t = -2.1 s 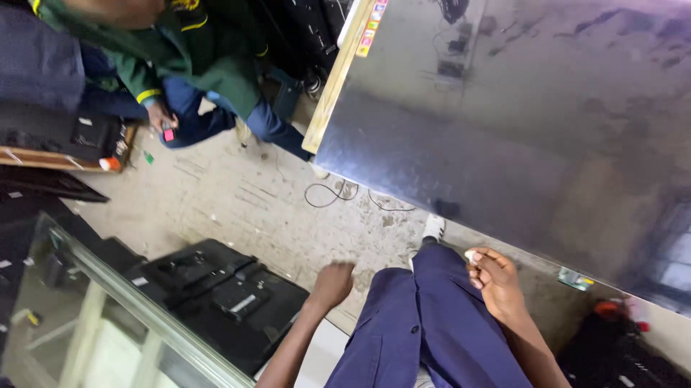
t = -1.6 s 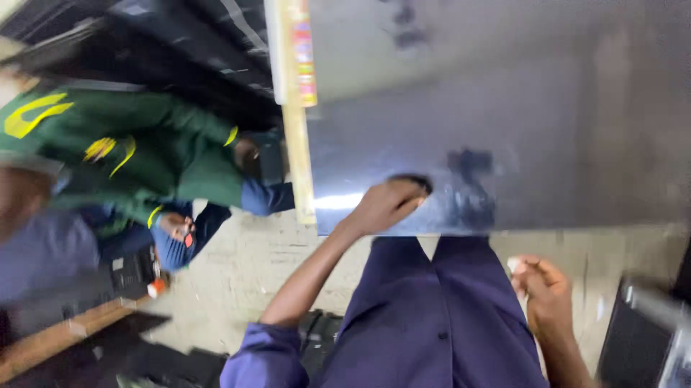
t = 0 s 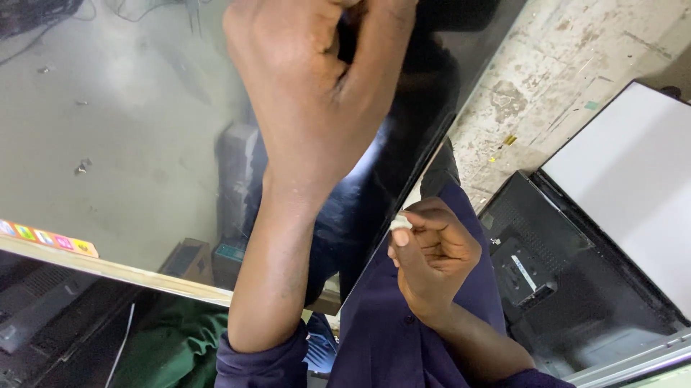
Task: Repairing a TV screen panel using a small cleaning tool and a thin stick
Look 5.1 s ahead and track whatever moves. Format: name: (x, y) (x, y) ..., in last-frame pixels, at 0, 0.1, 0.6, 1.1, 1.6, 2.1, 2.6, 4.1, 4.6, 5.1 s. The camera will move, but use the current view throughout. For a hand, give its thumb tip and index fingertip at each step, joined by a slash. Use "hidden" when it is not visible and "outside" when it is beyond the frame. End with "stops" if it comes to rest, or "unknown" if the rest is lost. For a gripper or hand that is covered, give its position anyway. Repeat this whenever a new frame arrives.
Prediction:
small white cleaning pad: (401, 223) (398, 224) (396, 217) (421, 167) (410, 190) (419, 172) (441, 139) (415, 178) (431, 151) (451, 156)
left hand: outside/(343, 57) outside/(339, 60) outside outside outside outside outside outside outside outside
right hand: (401, 227)/(402, 221) (401, 229)/(402, 221) (394, 220)/(400, 220) (423, 169)/(428, 178) (411, 187)/(419, 189) (415, 182)/(430, 182) (431, 149)/(439, 157) (411, 180)/(424, 182) (426, 170)/(429, 165) (452, 155)/(457, 162)

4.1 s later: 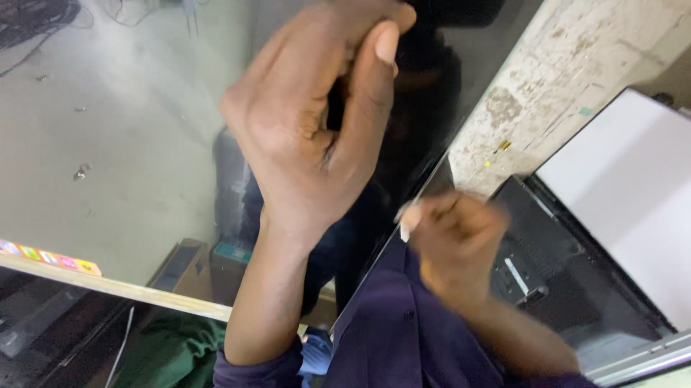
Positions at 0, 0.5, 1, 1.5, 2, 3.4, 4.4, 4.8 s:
small white cleaning pad: (406, 210) (421, 183) (440, 192) (423, 206) (421, 208) (419, 188) (403, 213) (405, 210)
left hand: (382, 27)/(399, 21) (375, 32)/(379, 60) (394, 42)/(408, 34) (395, 42)/(411, 36) (396, 35)/(410, 31) (395, 34)/(410, 29) (398, 31)/(412, 22) (406, 32)/(413, 27)
right hand: (402, 213)/(414, 215) (417, 201)/(419, 197) (440, 191)/(445, 197) (424, 211)/(424, 206) (428, 212)/(421, 211) (409, 200)/(424, 207) (404, 212)/(417, 218) (409, 202)/(422, 209)

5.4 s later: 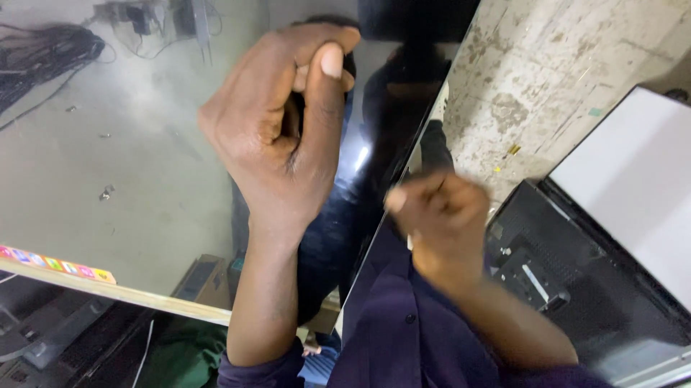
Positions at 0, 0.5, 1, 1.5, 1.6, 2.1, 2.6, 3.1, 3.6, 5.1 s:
small white cleaning pad: (392, 195) (384, 213) (398, 172) (380, 220) (393, 189) (383, 219) (379, 224) (399, 179) (379, 226) (390, 210)
left hand: (331, 48)/(349, 40) (337, 38)/(356, 36) (355, 44)/(363, 38) (353, 41)/(363, 42) (353, 44)/(364, 41) (342, 45)/(362, 39) (339, 44)/(359, 37) (337, 48)/(356, 40) (333, 46)/(354, 40) (353, 40)/(361, 37)
right hand: (390, 192)/(406, 202) (384, 208)/(397, 212) (395, 189)/(409, 194) (381, 218)/(398, 220) (389, 200)/(405, 202) (383, 214)/(395, 215) (381, 220)/(394, 220) (395, 190)/(408, 194) (380, 223)/(393, 225) (391, 205)/(401, 211)

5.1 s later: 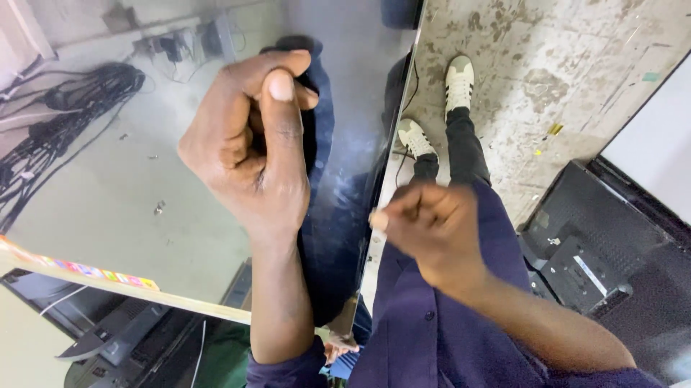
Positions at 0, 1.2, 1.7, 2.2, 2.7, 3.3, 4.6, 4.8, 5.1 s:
small white cleaning pad: (375, 216) (372, 231) (379, 203) (375, 208) (368, 237) (376, 212) (384, 206) (374, 227) (379, 217)
left hand: (274, 78)/(301, 66) (266, 78)/(299, 65) (263, 73)/(296, 63) (268, 77)/(298, 64) (268, 75)/(298, 63) (260, 80)/(288, 67) (217, 161)/(278, 126) (210, 157)/(268, 134) (207, 140)/(250, 127)
right hand: (375, 211)/(387, 216) (372, 226)/(383, 229) (375, 209)/(387, 215) (373, 208)/(385, 218) (366, 231)/(378, 242) (374, 211)/(385, 217) (378, 216)/(390, 227) (374, 222)/(391, 243) (380, 220)/(391, 230)

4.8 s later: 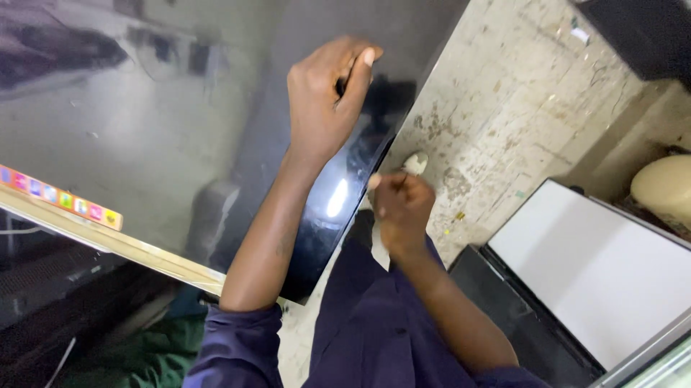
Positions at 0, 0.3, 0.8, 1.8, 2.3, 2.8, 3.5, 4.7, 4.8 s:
small white cleaning pad: (374, 178) (375, 176) outside hidden hidden hidden hidden outside outside
left hand: (368, 52)/(378, 63) (371, 44)/(387, 48) (408, 46)/(410, 68) outside/(379, 5) (382, 28)/(385, 32) (471, 7)/(470, 20) outside outside/(360, 8) (341, 2)/(351, 27)
right hand: (375, 174)/(382, 191) (375, 179)/(380, 188) outside unknown

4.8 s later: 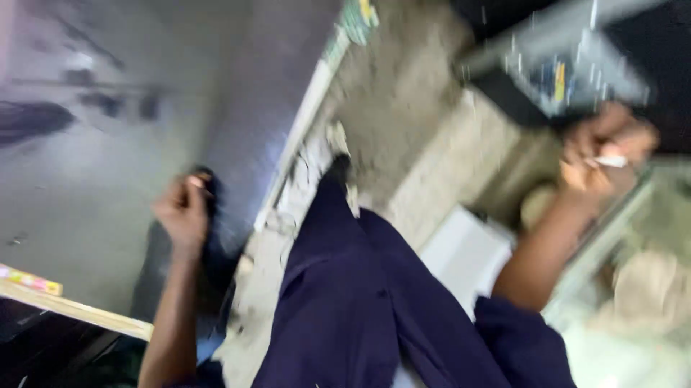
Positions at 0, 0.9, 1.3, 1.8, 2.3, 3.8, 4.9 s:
small white cleaning pad: (610, 162) (259, 242) (252, 251) (251, 252) (259, 250) (252, 247) (247, 254)
left hand: (192, 178)/(201, 187) (204, 193)/(216, 196) (207, 193)/(217, 197) (210, 194)/(220, 197) stops
right hand: (585, 134)/(590, 134) (259, 244)/(263, 243) (251, 252)/(256, 251) (250, 252)/(255, 254) (255, 256)/(259, 256) (249, 252)/(252, 252) (246, 255)/(250, 257)

